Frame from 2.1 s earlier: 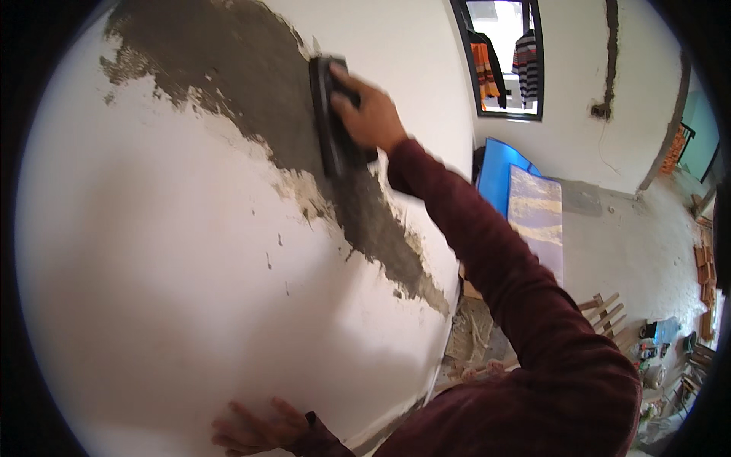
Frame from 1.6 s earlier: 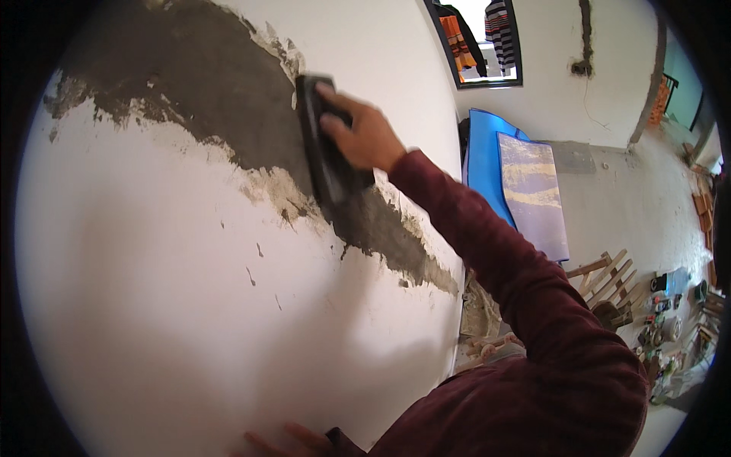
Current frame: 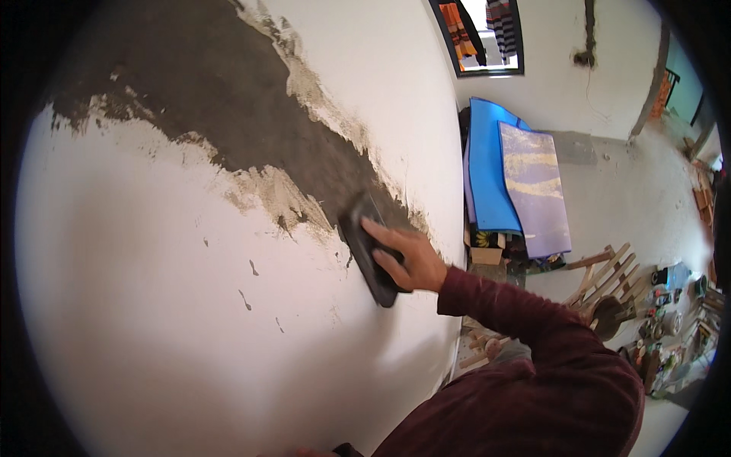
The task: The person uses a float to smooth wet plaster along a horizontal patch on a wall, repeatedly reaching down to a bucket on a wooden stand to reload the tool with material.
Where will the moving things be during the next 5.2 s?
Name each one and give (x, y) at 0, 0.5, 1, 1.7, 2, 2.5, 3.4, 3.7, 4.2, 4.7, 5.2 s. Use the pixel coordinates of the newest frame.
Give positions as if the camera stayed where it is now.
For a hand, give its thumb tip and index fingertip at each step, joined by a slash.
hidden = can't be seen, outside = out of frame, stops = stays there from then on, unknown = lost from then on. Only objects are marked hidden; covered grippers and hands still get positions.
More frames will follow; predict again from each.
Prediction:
black plastering float: (371, 251) (370, 232) (517, 310) (581, 371) (564, 358) (549, 346) (576, 339) (502, 287) (413, 243) (334, 183) (319, 153)
left hand: (283, 449)/outside (291, 450)/outside (296, 423)/(252, 432) (493, 413)/(487, 393) (494, 399)/(488, 378) (489, 399)/(487, 380) (482, 365)/(475, 347) (320, 441)/(277, 443) outside outside (276, 456)/outside
right hand: (366, 237)/(348, 201) (370, 221)/(365, 185) (517, 301)/(514, 286) (587, 361)/(585, 364) (571, 349)/(568, 352) (554, 338)/(554, 340) (579, 330)/(576, 324) (523, 294)/(503, 275) (418, 243)/(415, 211) (361, 208)/(357, 165) (352, 186)/(346, 139)

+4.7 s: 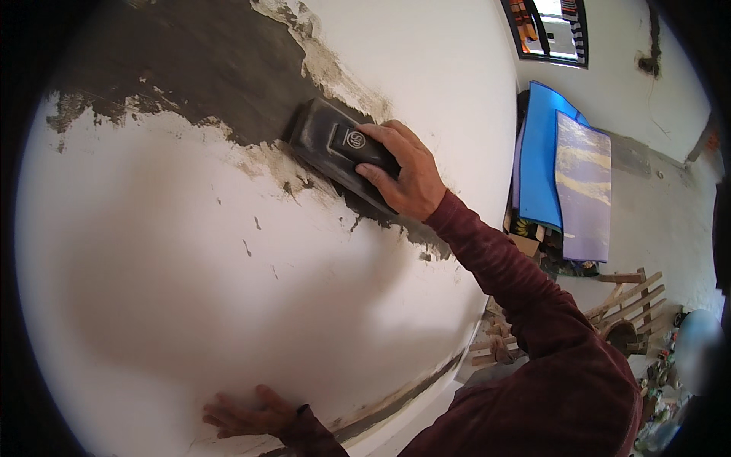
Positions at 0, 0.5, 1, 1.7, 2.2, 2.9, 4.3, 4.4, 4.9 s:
black plastering float: (348, 154) (335, 126) (327, 92) (338, 123) (334, 76) (340, 120) (335, 203) (327, 134) (344, 117)
right hand: (372, 179)/(371, 140) (365, 158)/(359, 115) (346, 115)/(324, 79) (354, 118)/(329, 87) (340, 82)/(322, 52) (343, 123)/(325, 93) (329, 161)/(300, 132) (330, 125)/(310, 95) (345, 121)/(332, 90)

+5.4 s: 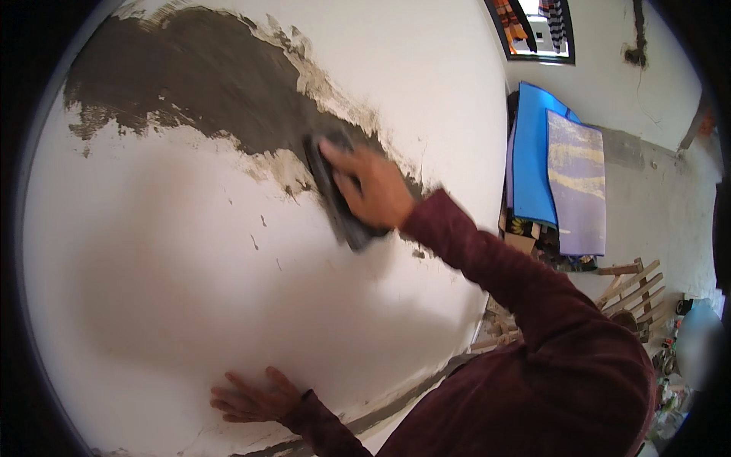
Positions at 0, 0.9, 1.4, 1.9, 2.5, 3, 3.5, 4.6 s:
black plastering float: (343, 189) (318, 155) (305, 129) (265, 92) (350, 131) (372, 125) (429, 158) (611, 345)
right hand: (340, 155)/(322, 127) (315, 145)/(288, 119) (321, 138)/(290, 115) (243, 59)/(231, 39) (351, 134)/(339, 109) (367, 117)/(366, 92) (432, 148)/(428, 131) (611, 351)/(615, 351)

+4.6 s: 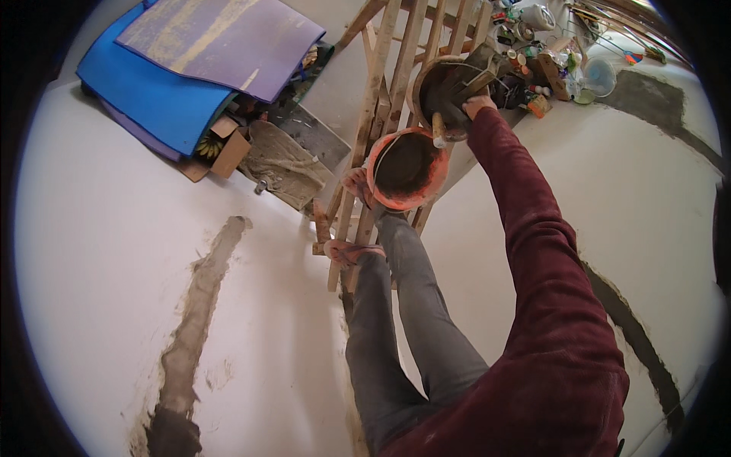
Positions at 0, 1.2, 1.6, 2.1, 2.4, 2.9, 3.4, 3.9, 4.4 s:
black plastering float: (452, 109) outside hidden hidden hidden hidden hidden hidden hidden
right hand: (462, 115)/(466, 106) outside unknown

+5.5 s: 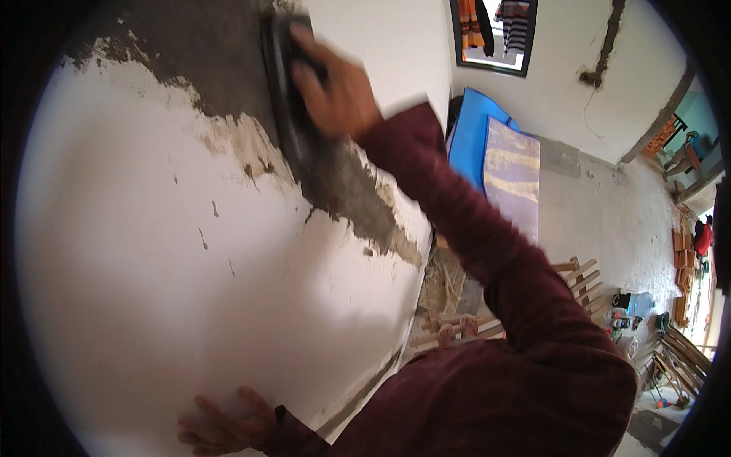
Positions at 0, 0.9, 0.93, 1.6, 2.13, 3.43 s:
black plastering float: (297, 97) (322, 209) (323, 187) (333, 200) (307, 163) (326, 200)
left hand: (240, 388)/(191, 397) (242, 392)/(195, 397) (242, 392)/(195, 396) (240, 396)/(193, 402) (240, 392)/(187, 402) (224, 381)/(175, 385)
right hand: (309, 94)/(304, 54) (329, 188)/(319, 151) (329, 170)/(324, 133) (335, 189)/(335, 153) (316, 168)/(312, 132) (324, 195)/(326, 162)

